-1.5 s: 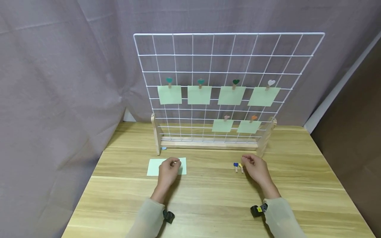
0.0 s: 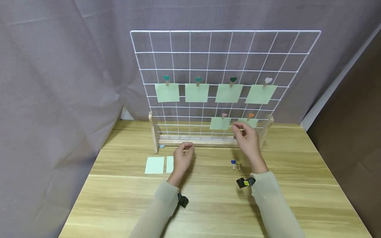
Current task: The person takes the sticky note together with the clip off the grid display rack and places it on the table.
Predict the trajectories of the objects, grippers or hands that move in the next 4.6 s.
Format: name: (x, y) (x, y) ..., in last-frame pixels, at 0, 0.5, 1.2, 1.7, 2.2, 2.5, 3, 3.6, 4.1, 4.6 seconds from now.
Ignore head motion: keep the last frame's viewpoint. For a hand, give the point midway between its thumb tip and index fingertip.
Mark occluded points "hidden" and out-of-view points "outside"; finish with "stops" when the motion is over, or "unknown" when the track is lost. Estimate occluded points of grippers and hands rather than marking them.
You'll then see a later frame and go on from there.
light green sticky note: (220, 124) (220, 124) (220, 124) (220, 124) (220, 124) (220, 125) (220, 126) (219, 129) (217, 131) (214, 135)
pink heart clip: (224, 116) (224, 116) (224, 116) (224, 116) (224, 116) (224, 116) (224, 116) (226, 117) (229, 119) (232, 122)
left hand: (200, 145) (203, 139) (209, 134) (214, 129) (217, 126) (218, 127) (219, 128) (217, 131) (215, 133) (212, 137)
right hand: (238, 125) (237, 117) (232, 114) (230, 114) (230, 113) (230, 114) (229, 114) (232, 114) (235, 116) (237, 119)

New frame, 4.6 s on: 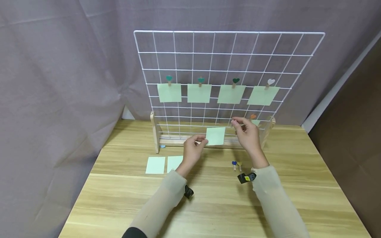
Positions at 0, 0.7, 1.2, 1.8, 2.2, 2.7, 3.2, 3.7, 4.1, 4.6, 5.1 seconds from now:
light green sticky note: (215, 136) (212, 143) (210, 145) (207, 149) (206, 152) (203, 155) (202, 159) (201, 162) stops
pink heart clip: (233, 123) (237, 129) (238, 132) (241, 139) (243, 144) (242, 149) (243, 153) (243, 159) (245, 162) (245, 165) (246, 165)
left hand: (213, 138) (211, 145) (209, 148) (206, 151) (206, 154) (202, 157) (202, 159) (201, 162) stops
right hand: (239, 120) (242, 126) (244, 129) (247, 136) (249, 141) (248, 146) (249, 150) (249, 154) (251, 157) (251, 161) (251, 162)

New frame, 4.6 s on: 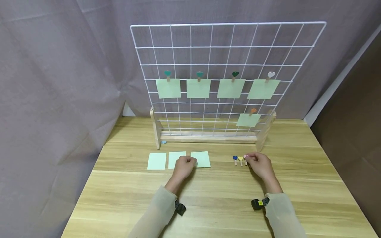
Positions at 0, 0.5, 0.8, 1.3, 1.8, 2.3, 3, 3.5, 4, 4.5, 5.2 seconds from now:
left hand: (203, 160) (203, 160) (202, 159) (202, 158) (207, 156) (213, 150) (221, 143) (228, 138) (235, 131) (241, 127) (243, 125)
right hand: (252, 156) (252, 157) (253, 156) (254, 155) (255, 154) (260, 142) (263, 126) (264, 117) (263, 112) (260, 111) (259, 110)

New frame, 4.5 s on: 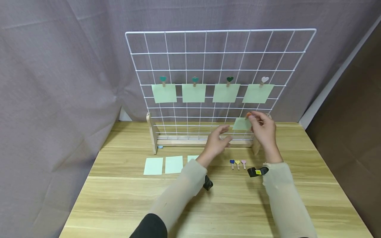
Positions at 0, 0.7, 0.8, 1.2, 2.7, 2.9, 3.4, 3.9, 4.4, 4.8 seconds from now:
light green sticky note: (242, 124) (242, 124) (242, 124) (244, 126) (241, 127) (240, 129) (236, 132) (232, 134) (227, 140) (225, 145)
orange heart clip: (248, 115) (247, 115) (247, 115) (247, 116) (247, 116) (249, 116) (250, 119) (252, 124) (252, 130) (250, 135)
left hand: (237, 131) (239, 128) (240, 129) (245, 130) (238, 130) (237, 130) (232, 134) (229, 137) (225, 143) (223, 148)
right hand: (256, 114) (254, 113) (254, 114) (254, 114) (255, 113) (256, 114) (259, 116) (259, 121) (260, 128) (258, 132)

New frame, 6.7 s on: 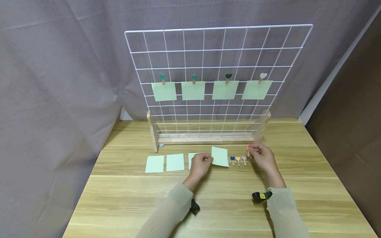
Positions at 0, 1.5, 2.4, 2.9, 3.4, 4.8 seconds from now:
light green sticky note: (220, 157) (219, 160) (218, 160) (210, 163) stops
orange heart clip: (248, 151) (248, 158) (249, 159) hidden hidden (248, 159)
left hand: (219, 158) (219, 161) (215, 163) (210, 158) (196, 151) (175, 130)
right hand: (255, 147) (253, 155) (255, 155) (251, 147) (229, 142) (189, 121)

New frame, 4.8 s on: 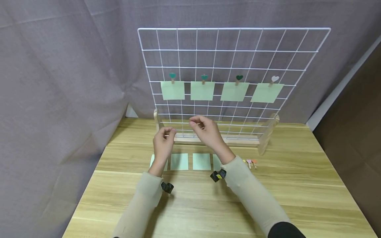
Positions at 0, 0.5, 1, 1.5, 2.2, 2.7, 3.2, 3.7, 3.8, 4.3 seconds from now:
left hand: (181, 129) (175, 119) (175, 113) (172, 106) (169, 101) (170, 99) (170, 99) (169, 98) (168, 99) (167, 102)
right hand: (196, 121) (193, 113) (190, 104) (187, 90) (182, 77) (179, 73) (178, 76) (180, 75) (180, 74) (183, 74)

